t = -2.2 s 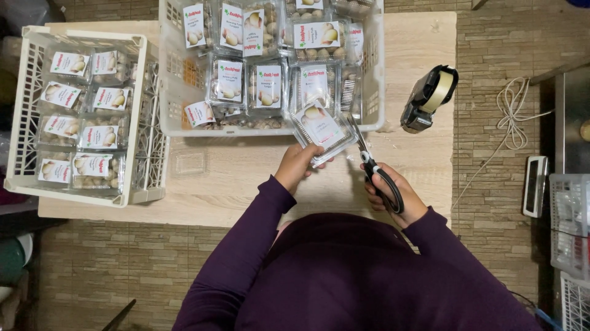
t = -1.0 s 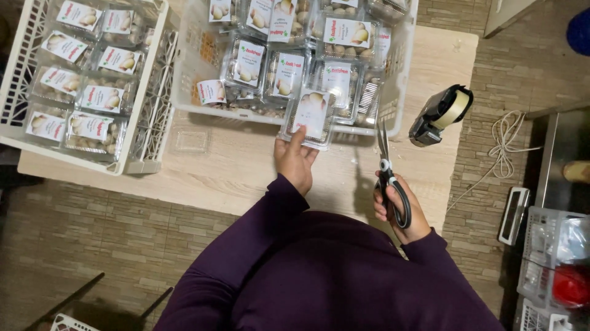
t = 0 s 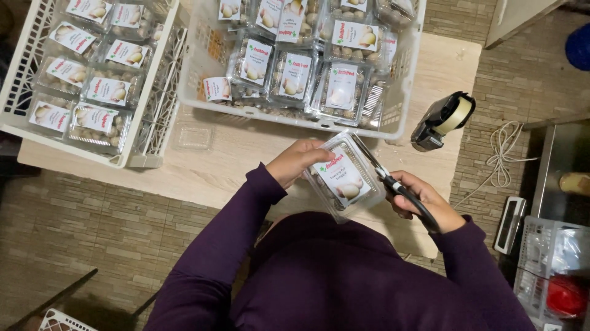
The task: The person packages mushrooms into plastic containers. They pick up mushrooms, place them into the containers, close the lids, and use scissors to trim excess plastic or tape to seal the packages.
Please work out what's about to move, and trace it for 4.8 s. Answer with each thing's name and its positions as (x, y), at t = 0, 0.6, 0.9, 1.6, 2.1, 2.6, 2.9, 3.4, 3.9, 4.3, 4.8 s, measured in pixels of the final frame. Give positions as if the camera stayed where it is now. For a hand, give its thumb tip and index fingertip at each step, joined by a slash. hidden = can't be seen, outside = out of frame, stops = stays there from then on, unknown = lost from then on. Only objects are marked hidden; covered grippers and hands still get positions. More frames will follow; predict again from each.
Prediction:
clear plastic clamshell container with label: (342, 177) (347, 187) (348, 189) (348, 190) (334, 196) (330, 195) (331, 125) (353, 93) (354, 95) (345, 97) (347, 97)
black and white handled scissors: (392, 183) (387, 183) (385, 181) (385, 178) (388, 186) (389, 185) (391, 201) (398, 181) (398, 171) (404, 171) (404, 171)
left hand: (334, 155)/(339, 154) (339, 162)/(345, 165) (341, 163)/(346, 165) (344, 163)/(348, 168) (338, 167)/(339, 171) (337, 164)/(336, 168) (332, 106)/(328, 112) (352, 82)/(341, 58) (345, 103)/(321, 77) (342, 101)/(323, 85) (438, 161)/(432, 140)
right hand: (394, 198)/(382, 184) (389, 196)/(378, 184) (388, 194)/(378, 183) (391, 191)/(379, 183) (398, 199)/(383, 191) (393, 204)/(382, 187) (392, 221)/(394, 198) (401, 197)/(405, 183) (406, 174)/(414, 170) (438, 133)/(431, 136) (442, 141)/(441, 145)

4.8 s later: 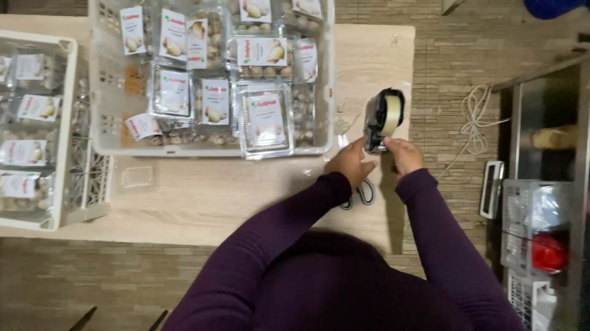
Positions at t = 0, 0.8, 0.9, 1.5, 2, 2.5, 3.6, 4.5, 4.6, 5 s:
strip of clear adhesive tape: hidden (387, 172) (385, 175) (378, 177) (378, 176) (370, 197) (264, 180) (267, 190) (266, 191) (269, 187)
left hand: (374, 166)/(367, 143) (385, 155)/(377, 147) (385, 154)/(377, 147) (386, 159)/(380, 156) (380, 158)/(380, 155) (374, 182)/(376, 178) (233, 170)/(233, 171) (232, 185)/(219, 171) (234, 187)/(219, 172) (240, 186)/(230, 175)
right hand: (383, 139)/(384, 142) (389, 190)/(385, 194) (385, 197)/(382, 201) (378, 198)/(374, 199) (380, 197)/(376, 197) (376, 212)/(379, 204) (287, 197)/(298, 148) (297, 198)/(295, 191) (297, 195)/(296, 188) (300, 190)/(304, 175)

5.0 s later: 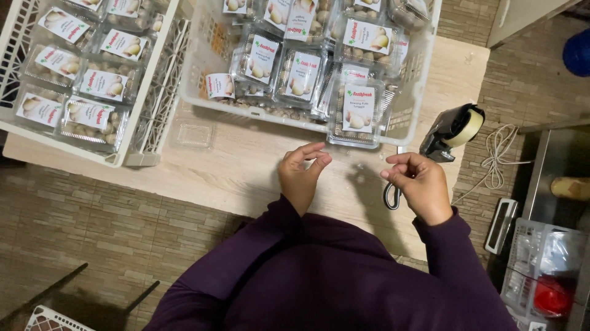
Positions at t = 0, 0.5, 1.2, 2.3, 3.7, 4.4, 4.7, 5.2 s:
strip of clear adhesive tape: (356, 165) (360, 150) (353, 148) (355, 145) (344, 152) (355, 154) (359, 155) (361, 158)
left hand: (332, 158)/(323, 145) (333, 147)/(320, 137) (330, 146)/(318, 139) (335, 142)/(334, 146) (327, 148)/(326, 148) (363, 147)/(371, 119) (364, 153)/(381, 130) (359, 164)/(378, 130)
right hand: (382, 175)/(388, 161) (388, 153)/(389, 153) (376, 146)/(383, 149) (377, 147)/(383, 146) (364, 156)/(365, 159) stops

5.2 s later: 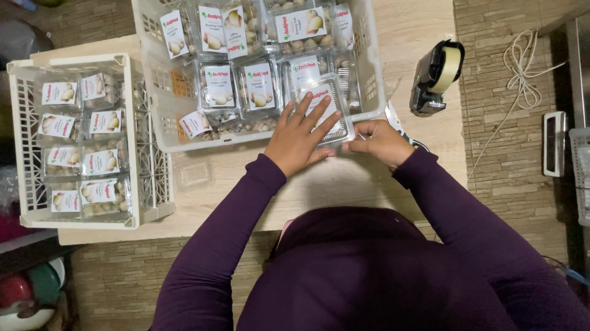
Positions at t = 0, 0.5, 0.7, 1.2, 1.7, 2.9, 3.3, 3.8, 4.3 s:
left hand: (335, 153)/(340, 113) (331, 150)/(341, 114) (330, 149)/(341, 114) (326, 148)/(341, 113) (324, 148)/(341, 114) (322, 148)/(341, 114) (300, 160)/(288, 130) (321, 155)/(320, 161) (311, 157)/(313, 164)
right hand: (340, 145)/(344, 144) (348, 149)/(348, 142) (354, 149)/(351, 141) (358, 149)/(359, 129) (366, 146)/(366, 138) (346, 141)/(347, 146) (346, 142)/(349, 146) (347, 146)/(351, 151) (354, 149)/(366, 132)

